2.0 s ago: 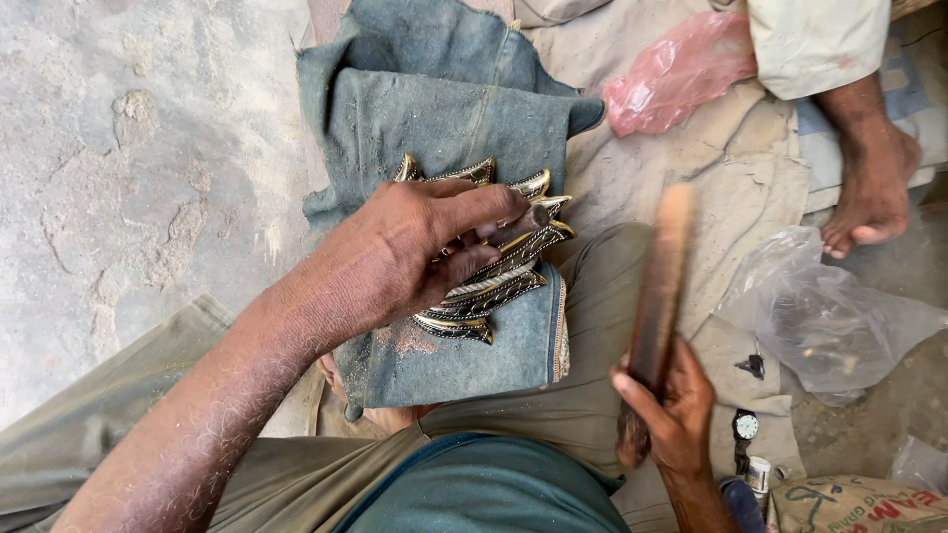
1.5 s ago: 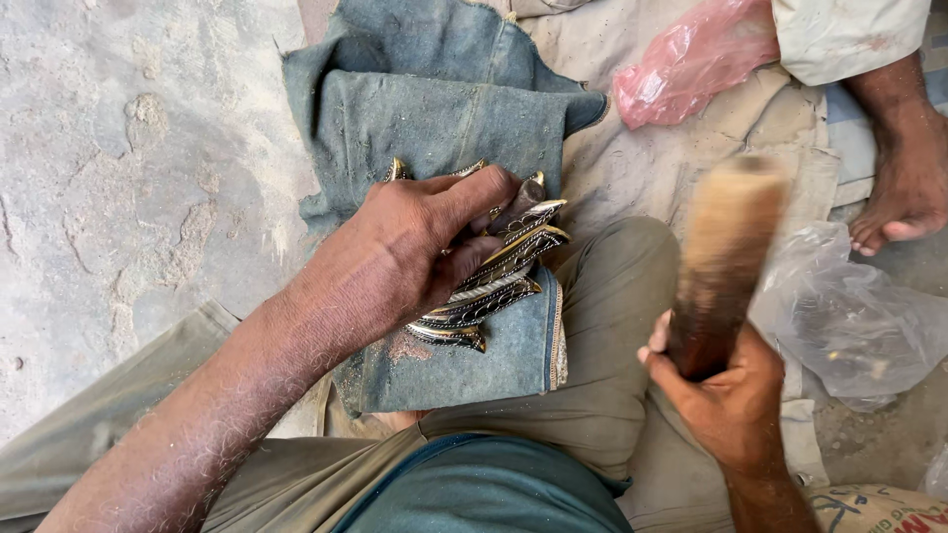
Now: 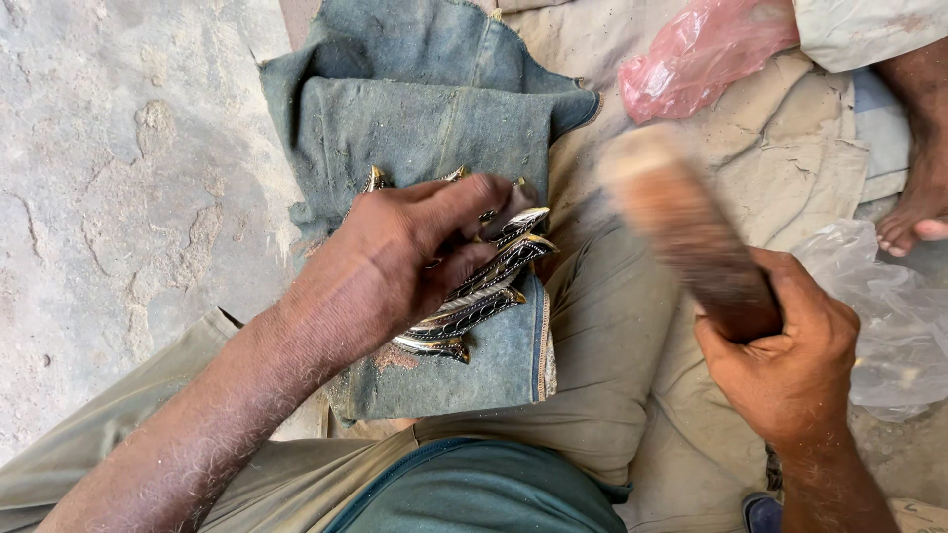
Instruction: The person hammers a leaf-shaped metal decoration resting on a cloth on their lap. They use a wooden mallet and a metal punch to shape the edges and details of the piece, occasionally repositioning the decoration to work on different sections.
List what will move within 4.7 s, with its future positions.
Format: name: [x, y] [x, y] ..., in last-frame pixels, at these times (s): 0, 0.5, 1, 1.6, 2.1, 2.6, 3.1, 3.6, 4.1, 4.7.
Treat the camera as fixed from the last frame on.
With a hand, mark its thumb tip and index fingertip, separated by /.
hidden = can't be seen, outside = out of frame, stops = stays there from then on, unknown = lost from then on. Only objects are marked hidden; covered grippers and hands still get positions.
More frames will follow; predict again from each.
wooden mallet stick: [696, 244] [671, 239] [823, 202] [637, 233] [659, 224] [665, 229] [857, 227] [864, 257] [846, 230] [867, 250]
metal punch: [510, 206] [529, 225] [533, 226] [523, 223] [515, 225] [521, 225] [525, 225] [529, 229] [516, 234] [523, 239]
left hand: [494, 254]/[519, 202] [495, 264]/[528, 202] [500, 265]/[529, 208] [497, 261]/[522, 209] [486, 261]/[511, 203] [488, 264]/[510, 205] [489, 269]/[514, 210] [488, 273]/[513, 214] [484, 273]/[511, 222] [482, 279]/[507, 234]
right hand: [712, 305]/[742, 257] [714, 304]/[733, 252] [715, 296]/[735, 260] [692, 316]/[691, 270] [699, 300]/[708, 243] [694, 308]/[714, 255] [686, 297]/[714, 265] [704, 302]/[746, 278] [693, 310]/[716, 299] [672, 312]/[694, 300]

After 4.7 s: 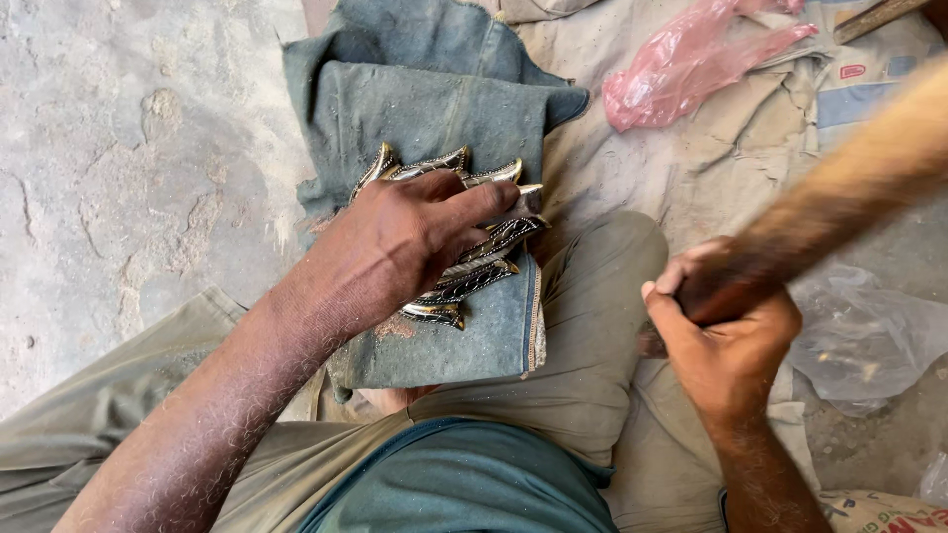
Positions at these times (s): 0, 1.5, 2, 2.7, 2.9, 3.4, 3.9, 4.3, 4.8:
wooden mallet stick: [807, 222] [661, 313] [816, 160] [691, 174] [691, 180] [774, 144] [818, 106] [807, 108] [702, 190]
metal punch: [514, 209] [516, 159] [539, 147] [546, 154] [545, 157] [543, 160] [546, 158] [545, 162] [549, 165]
left hand: [477, 245]/[500, 204] [499, 207]/[524, 148] [503, 190]/[531, 131] [514, 200]/[549, 132] [517, 200]/[551, 133] [512, 206]/[543, 138] [508, 202]/[548, 131] [509, 202]/[547, 133] [513, 198]/[556, 126]
right hand: [646, 285]/[665, 271] [625, 342]/[639, 306] [687, 275]/[710, 230] [728, 249]/[715, 214] [721, 252]/[712, 221] [731, 265]/[729, 234] [726, 244]/[736, 193] [724, 232]/[739, 182] [729, 281]/[720, 254]

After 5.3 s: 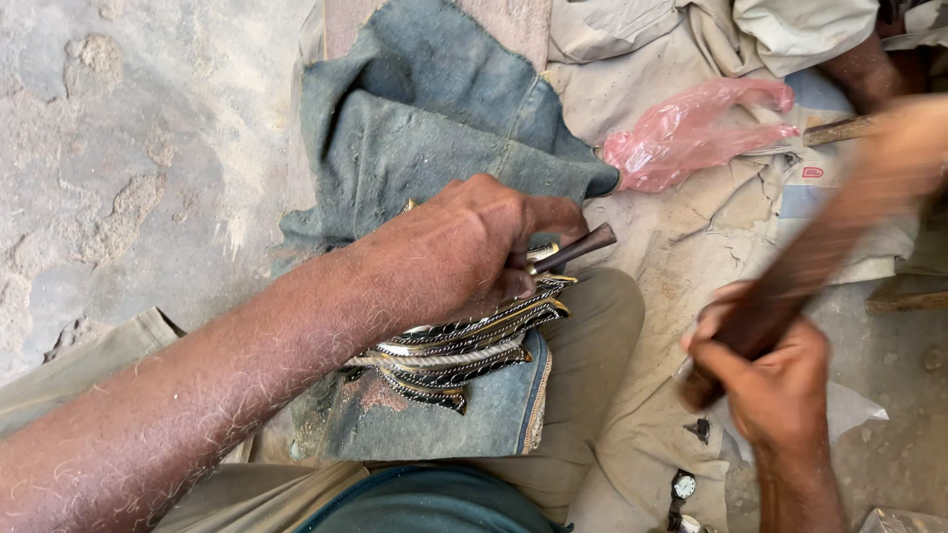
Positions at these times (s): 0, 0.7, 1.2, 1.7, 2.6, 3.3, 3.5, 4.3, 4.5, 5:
wooden mallet stick: [807, 255] [687, 257] [836, 266] [667, 249] [745, 286] [710, 286] [720, 284] [673, 268] stops
metal punch: [572, 250] [563, 245] [567, 232] [561, 233] [577, 262] [580, 260] [579, 255] [574, 246] stops
left hand: [527, 286]/[579, 226] [529, 278]/[574, 215] [534, 273]/[573, 207] [527, 267]/[571, 209] [545, 289]/[584, 240] [535, 285]/[584, 239] [532, 288]/[577, 237] [534, 282]/[581, 224] stops
right hand: [695, 340]/[714, 299] [673, 345]/[684, 320] [725, 298]/[763, 269] [691, 346]/[700, 312] [692, 361]/[705, 329] [692, 357]/[696, 325] [689, 351]/[695, 326] [690, 334]/[702, 301] [698, 337]/[702, 301] [701, 336]/[704, 299]

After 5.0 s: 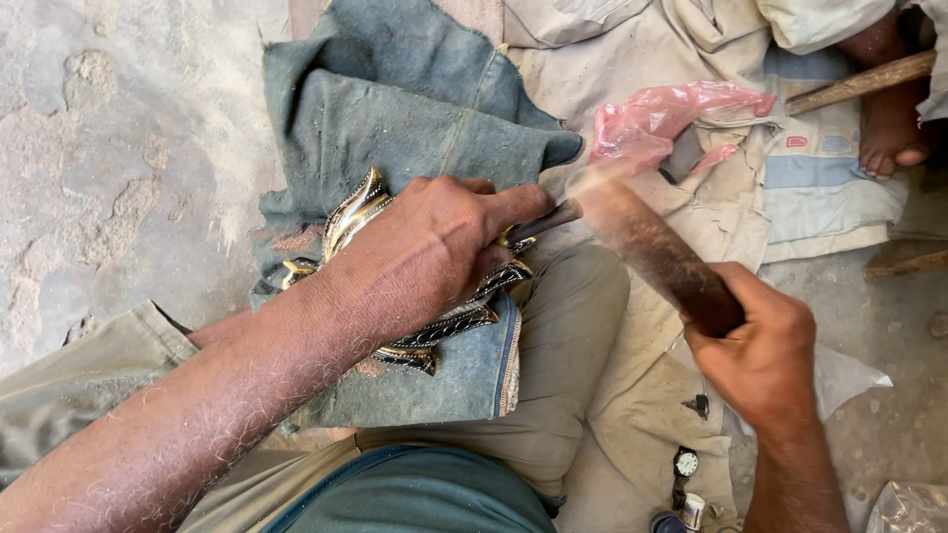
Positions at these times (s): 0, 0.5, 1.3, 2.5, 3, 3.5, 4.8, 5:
wooden mallet stick: [659, 255] [833, 260] [572, 353] stops
metal punch: [545, 222] [544, 236] [358, 303] [406, 247] [422, 220] [577, 326] [612, 201] [625, 212]
gray sharpening stone: [681, 155] [681, 155] [713, 167] [725, 299] [609, 173] [506, 146] [538, 163] [545, 167]
left hand: [503, 259]/[546, 200] [503, 258]/[543, 212] [407, 311]/[383, 275] [438, 260]/[409, 228] [445, 248]/[418, 206] [501, 319]/[567, 249] [514, 204]/[586, 108] [519, 205]/[593, 107]
right hand: [685, 319]/[686, 282] [706, 316]/[726, 298] [706, 201]/[733, 184] [737, 290]/[714, 279] [589, 199]/[631, 129] [613, 302]/[601, 268] [601, 217]/[583, 181] [609, 221]/[587, 181]

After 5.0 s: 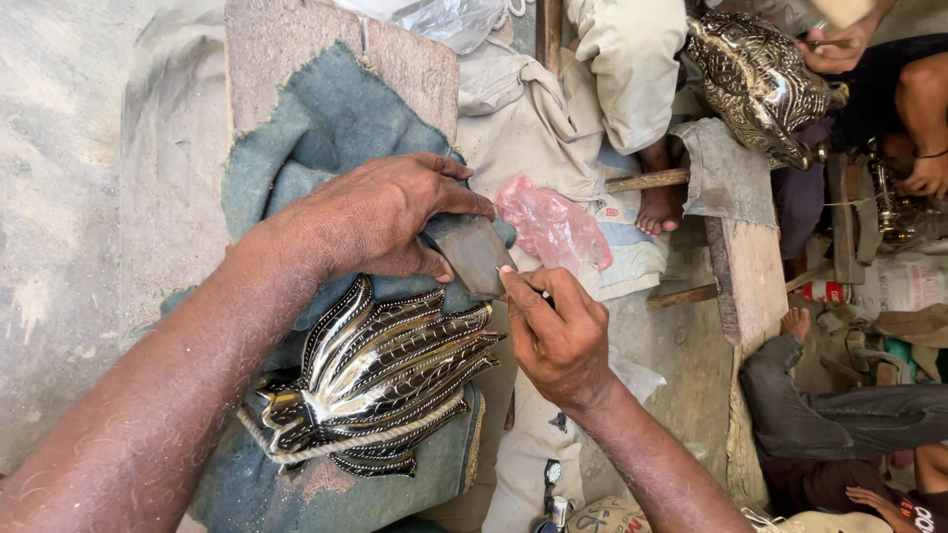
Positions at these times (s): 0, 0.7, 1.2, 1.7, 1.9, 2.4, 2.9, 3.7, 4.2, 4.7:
metal punch: [533, 290] [530, 279] [536, 294] [535, 304] [520, 279] [518, 273] [540, 279] [542, 291] [531, 275] [523, 264]
right hand: [515, 294]/[506, 266] [517, 295]/[507, 266] [515, 291]/[504, 267] [507, 290]/[496, 264] [508, 295]/[498, 271] [503, 285]/[492, 260] [530, 276]/[521, 254] [513, 273]/[500, 251] stops

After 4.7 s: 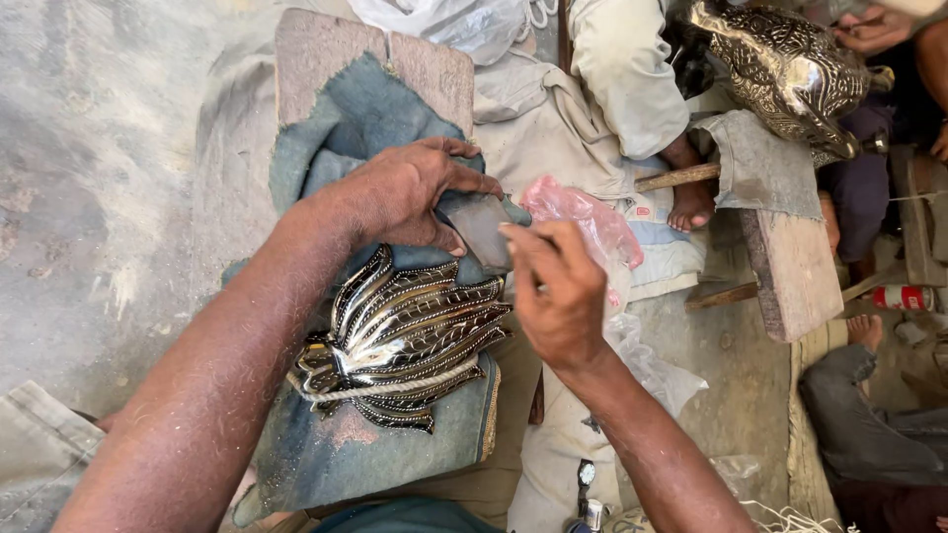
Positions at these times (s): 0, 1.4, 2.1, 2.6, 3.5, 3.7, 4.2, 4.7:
metal punch: [533, 249] [530, 255] [532, 299] [532, 334] [552, 255] [539, 242] [528, 239] [524, 239]
gray sharpening stone: [483, 231] [484, 239] [508, 243] [531, 247] [488, 227] [484, 231] stops
left hand: [450, 254]/[500, 183] [452, 262]/[501, 191] [591, 330]/[569, 213] [529, 291]/[538, 198] [476, 255]/[479, 189] [477, 258]/[479, 196] [473, 267]/[477, 207] [195, 303]/[195, 246]
right hand: [518, 255]/[511, 235] [512, 243]/[512, 230] [542, 356]/[548, 347] [530, 337]/[534, 318] [532, 258]/[525, 233] [524, 257]/[515, 230] [512, 255]/[506, 236] [474, 259]/[505, 217]

